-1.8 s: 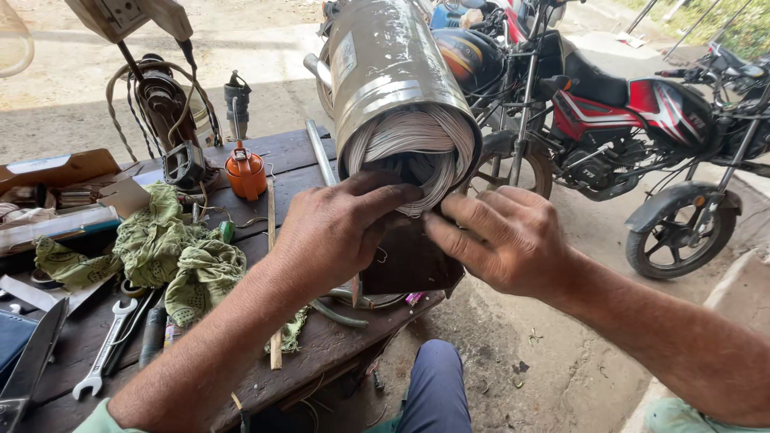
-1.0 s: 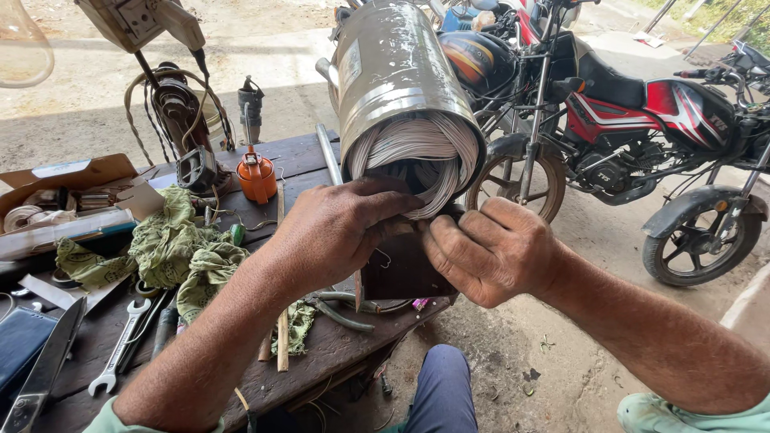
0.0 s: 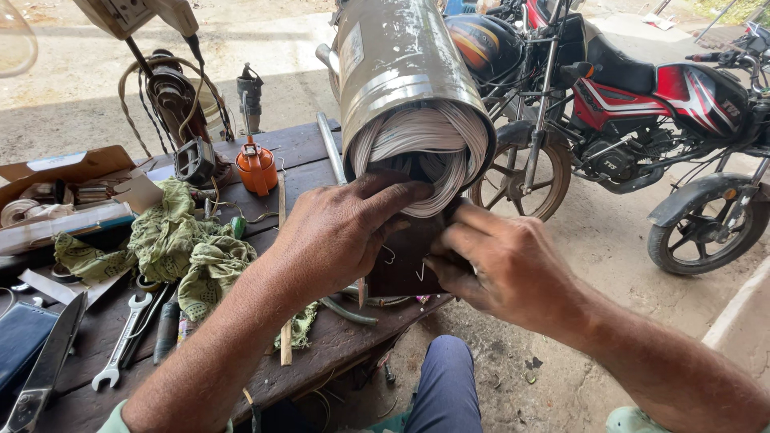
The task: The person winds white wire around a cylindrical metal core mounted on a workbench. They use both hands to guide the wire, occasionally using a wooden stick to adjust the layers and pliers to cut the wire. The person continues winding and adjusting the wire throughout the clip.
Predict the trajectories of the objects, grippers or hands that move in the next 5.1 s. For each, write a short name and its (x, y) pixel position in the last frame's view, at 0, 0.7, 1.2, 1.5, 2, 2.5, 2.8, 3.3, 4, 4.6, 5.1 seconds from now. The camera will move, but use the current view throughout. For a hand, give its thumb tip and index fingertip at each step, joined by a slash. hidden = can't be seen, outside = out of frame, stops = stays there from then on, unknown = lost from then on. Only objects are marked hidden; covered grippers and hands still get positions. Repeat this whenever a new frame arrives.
metal cylindrical stator with white windings: (403, 94) (405, 96) (410, 105) (412, 101) (413, 106) (413, 102) (414, 97) (411, 92) (409, 120) (410, 95) (418, 93)
rusty brown swivel stand: (403, 265) (403, 265) (403, 265) (403, 265) (403, 265) (403, 265) (403, 265) (403, 265) (403, 265) (409, 249) (393, 191)
left hand: (398, 229)/(424, 186) (395, 221)/(404, 193) (396, 234)/(405, 206) (403, 242)/(408, 200) (412, 231)/(408, 203) (408, 228)/(409, 201) (407, 225)/(408, 200) (397, 216)/(326, 101) (396, 236)/(307, 133) (384, 286)/(328, 199) (227, 164)/(145, 115)
right hand: (434, 263)/(445, 246) (456, 220)/(449, 195) (461, 212)/(457, 195) (437, 231)/(451, 194) (435, 226)/(450, 201) (447, 212)/(449, 197) (444, 217)/(450, 199) (443, 199)/(481, 111) (438, 212)/(489, 134) (499, 207)/(504, 167) (570, 217)/(562, 210)

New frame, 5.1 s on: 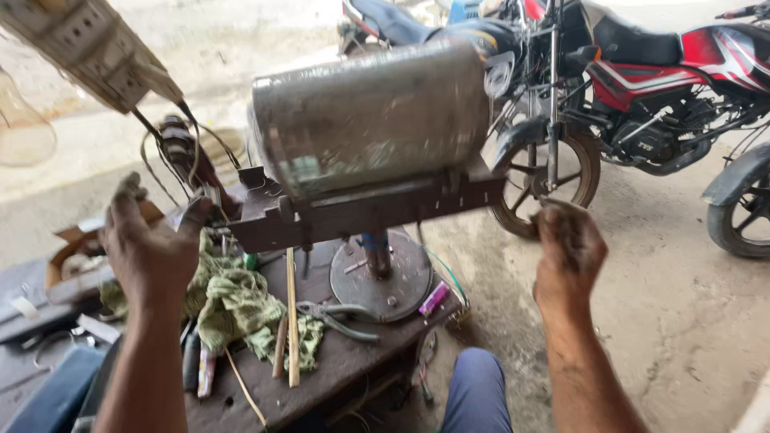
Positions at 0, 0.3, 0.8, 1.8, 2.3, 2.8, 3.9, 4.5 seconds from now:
metal cylindrical stator with white windings: (371, 118) (370, 130) (378, 140) (372, 136) (373, 145) (376, 141) (375, 131) (376, 135)
rusty brown swivel stand: (367, 210) (382, 227) (408, 270) (409, 276) stops
left hand: (213, 208)/(142, 177) (259, 235)/(230, 211) (260, 277)/(243, 249) (334, 258)/(336, 226) (343, 261)/(352, 228) (353, 251)/(366, 223) (385, 276)/(394, 231) (330, 279)/(386, 232)
right hand: (543, 214)/(540, 207) (478, 277)/(467, 256) (400, 344)/(399, 316) (422, 243)/(401, 209) (420, 237)/(413, 226) (429, 244)/(413, 220) (427, 262)/(430, 229) (396, 315)/(402, 268)

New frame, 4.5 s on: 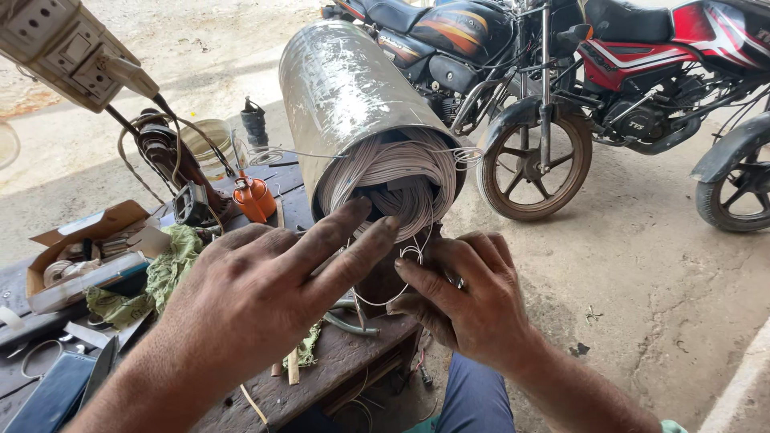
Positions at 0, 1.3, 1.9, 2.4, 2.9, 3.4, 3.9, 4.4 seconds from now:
left hand: (322, 281)/(379, 230) (348, 243)/(376, 226) (355, 249)/(362, 234) (395, 254)/(375, 240) (385, 255)/(373, 238) (414, 292)/(389, 224) (369, 272)/(385, 228) (361, 257)/(382, 227)
right hand: (393, 314)/(397, 265) (416, 253)/(451, 254) (429, 242)/(454, 257) (428, 258)/(452, 231) (423, 286)/(428, 238) (433, 262)/(427, 237) (422, 246)/(408, 221) (423, 250)/(404, 224)

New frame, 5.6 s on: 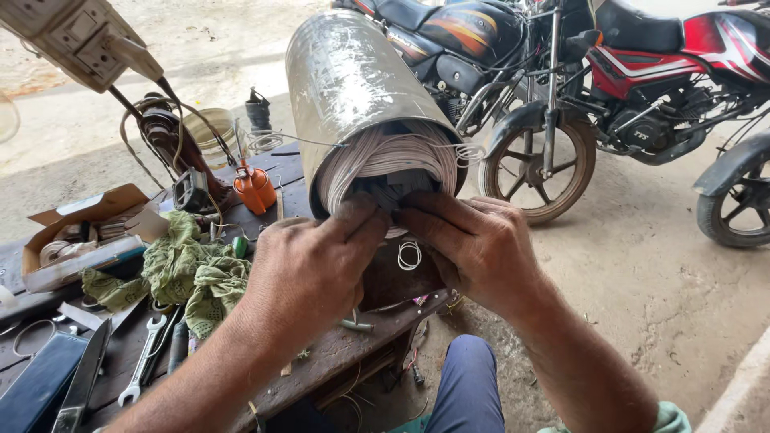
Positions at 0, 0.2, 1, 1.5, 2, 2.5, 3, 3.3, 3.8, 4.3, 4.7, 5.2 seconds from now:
rusty brown swivel stand: (401, 274) (401, 274) (401, 274) (401, 274) (401, 274) (401, 274) (401, 274) (401, 274) (401, 274) (401, 274) (401, 274) (439, 256)
pliers with gray-green handles: (354, 325) (354, 325) (354, 325) (354, 325) (354, 325) (354, 325) (327, 304) (351, 312) (380, 330) (374, 326) (369, 340) (521, 308)
long flat wooden stick: (280, 207) (280, 207) (280, 207) (280, 207) (280, 207) (261, 272) (282, 239) stops
left hand: (353, 261)/(381, 219) (360, 259)/(379, 222) (293, 298)/(273, 266) (336, 310)/(321, 274) (299, 333)/(288, 312) (295, 347)/(278, 324) (317, 319)/(296, 287) (372, 292)/(348, 261) (359, 284)/(386, 224) (334, 281)/(316, 277) (329, 232)/(287, 154) (422, 223)/(365, 106)
right hand: (415, 244)/(398, 214) (414, 244)/(403, 214) (482, 281)/(485, 272) (488, 250)/(495, 236) (506, 216)/(541, 167) (388, 341)/(405, 328) (342, 327)/(350, 313) (367, 341)/(377, 329) (376, 350)/(389, 333) (376, 347)/(392, 337) (387, 363)/(406, 363) (499, 344)/(489, 336)

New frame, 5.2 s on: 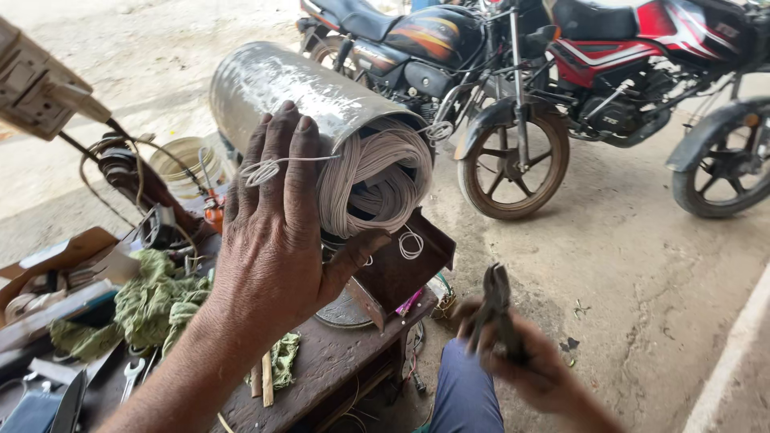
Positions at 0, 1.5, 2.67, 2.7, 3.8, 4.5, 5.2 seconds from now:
metal cylindrical stator with white windings: (322, 132) (303, 126) (299, 120) (300, 120) (301, 120) (328, 169) (328, 169)
pliers with gray-green handles: (496, 310) (467, 202) (484, 198) (477, 200) (610, 284) (375, 400) (361, 361)
long flat wooden stick: (267, 375) (267, 375) (267, 375) (267, 375) (267, 375) (267, 375) (254, 280)
white insulation sheet: hidden hidden hidden hidden (463, 240) (331, 368) (308, 326)
left hand: (380, 237)/(301, 128) (415, 231)/(427, 104) (424, 234)/(452, 74) (423, 235)/(452, 75) (434, 254)/(454, 87) (448, 215)/(446, 124) (272, 350)/(253, 320)
right hand: (479, 349)/(469, 341) (513, 202)/(531, 201) (519, 221)/(541, 215) (514, 218)/(535, 213) (630, 322)/(655, 306) (399, 424)/(400, 411) (395, 383)/(391, 363)

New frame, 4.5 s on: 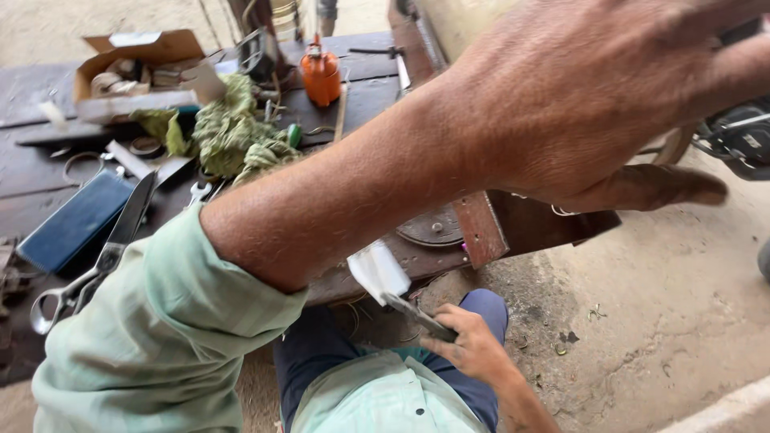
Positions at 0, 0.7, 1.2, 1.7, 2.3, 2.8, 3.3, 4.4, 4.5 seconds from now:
metal cylindrical stator with white windings: (469, 24) (469, 24) (469, 24) (469, 24) (469, 24) (558, 6) (552, 8) (573, 11) (572, 13)
pliers with gray-green handles: (419, 318) (424, 279) (387, 261) (404, 267) (681, 306) (682, 159) (637, 133) (617, 125) (616, 126)
long flat wooden stick: (342, 114) (335, 154) (343, 133) (355, 162) (343, 241) stops
white insulation sheet: (378, 269) (372, 222) (360, 224) stops
left hand: (677, 180)/outside (330, 229)/(323, 194) (318, 230)/(320, 194) (346, 247)/(334, 209) (376, 165)/(359, 113) (546, 126)/outside (542, 153)/outside (532, 213)/outside (535, 211)/outside
right hand: (425, 344)/(429, 333) (437, 310)/(442, 291) (414, 282)/(410, 270) (421, 300)/(424, 278) (648, 337)/(667, 303) (712, 227)/(742, 196) (656, 192)/(673, 160) (632, 182)/(661, 162) (632, 182)/(661, 166)

